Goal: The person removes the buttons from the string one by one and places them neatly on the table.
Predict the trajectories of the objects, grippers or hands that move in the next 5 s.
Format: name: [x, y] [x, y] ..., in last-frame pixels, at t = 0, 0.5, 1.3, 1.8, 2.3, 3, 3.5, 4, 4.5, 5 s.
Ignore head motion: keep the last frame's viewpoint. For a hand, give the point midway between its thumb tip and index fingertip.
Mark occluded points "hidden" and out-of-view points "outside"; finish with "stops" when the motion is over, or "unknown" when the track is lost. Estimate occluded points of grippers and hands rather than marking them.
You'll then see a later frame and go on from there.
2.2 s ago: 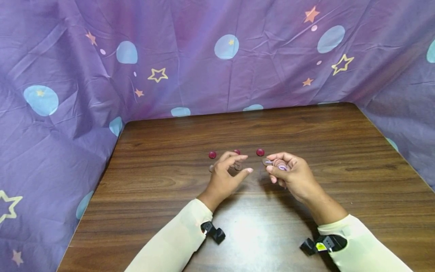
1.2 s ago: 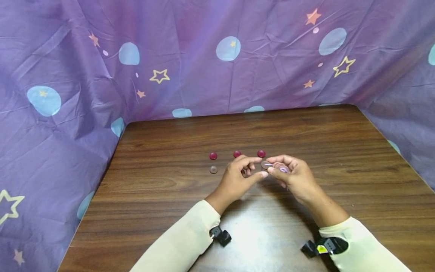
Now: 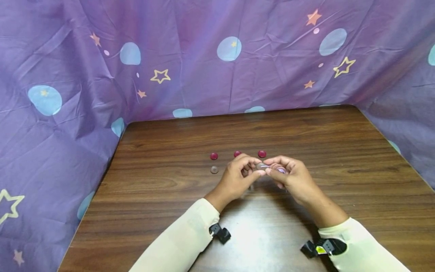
purple string with threaded buttons: [277, 169] [276, 167] [274, 166] [276, 163] [280, 159] [288, 153] [293, 152] stops
right hand: [270, 166] [272, 166] [276, 167] [285, 164] [294, 158] [300, 153] stops

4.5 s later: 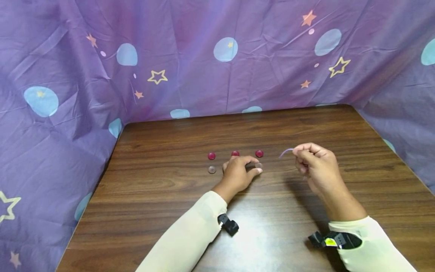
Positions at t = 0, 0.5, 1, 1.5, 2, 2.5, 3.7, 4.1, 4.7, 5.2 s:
purple string with threaded buttons: [288, 150] [288, 150] [287, 150] [286, 151] [286, 151] [286, 151] [283, 155] [291, 159] [289, 157] [287, 157]
right hand: [299, 150] [298, 151] [296, 151] [296, 152] [296, 152] [295, 152] [291, 153] [291, 150] [288, 152] [287, 154]

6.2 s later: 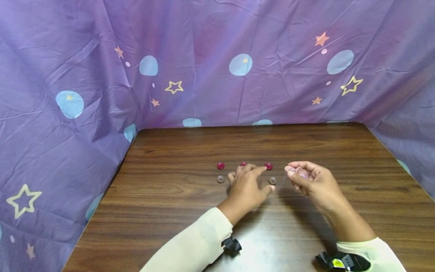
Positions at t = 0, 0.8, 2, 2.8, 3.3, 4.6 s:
light pink button: [290, 170] [286, 171] [281, 174] [280, 176] [279, 176] [274, 177]
left hand: [276, 175] [279, 173] [284, 175] [285, 176] [285, 177] [281, 177]

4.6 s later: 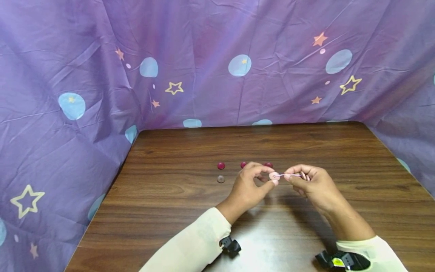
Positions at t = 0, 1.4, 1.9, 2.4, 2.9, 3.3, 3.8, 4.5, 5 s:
light pink button: [274, 176] [249, 182] [233, 181] [224, 185] [222, 187] [221, 189] stops
left hand: [280, 176] [255, 182] [240, 180] [231, 184] [229, 186] [229, 188] stops

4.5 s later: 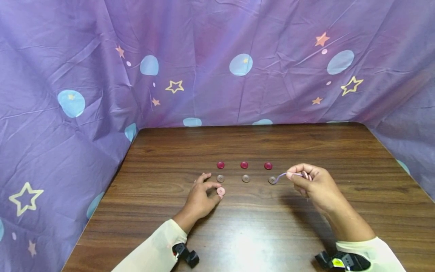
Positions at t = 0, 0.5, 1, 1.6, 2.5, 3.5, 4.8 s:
light pink button: hidden hidden hidden [300, 170] [290, 171] [289, 170] [284, 172]
left hand: [228, 189] [227, 189] [227, 189] [227, 189] [228, 184] [249, 181] [280, 173]

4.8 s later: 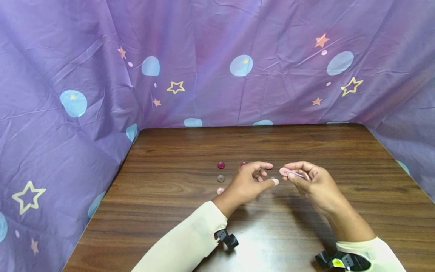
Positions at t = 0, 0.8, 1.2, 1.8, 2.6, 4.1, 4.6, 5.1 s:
purple string with threaded buttons: [294, 174] [294, 175] [294, 175] [293, 175] [289, 173] [300, 169] [316, 165] [311, 168]
light pink button: [284, 172] [283, 173] [282, 173] [279, 174] [273, 174] [268, 178] [263, 180] [259, 185]
left hand: [280, 173] [287, 174] [286, 174] [285, 174] [280, 175] [274, 178] [268, 179] [265, 184]
right hand: [290, 170] [289, 172] [290, 172] [289, 174] [293, 173] [319, 167] [324, 166] [324, 166]

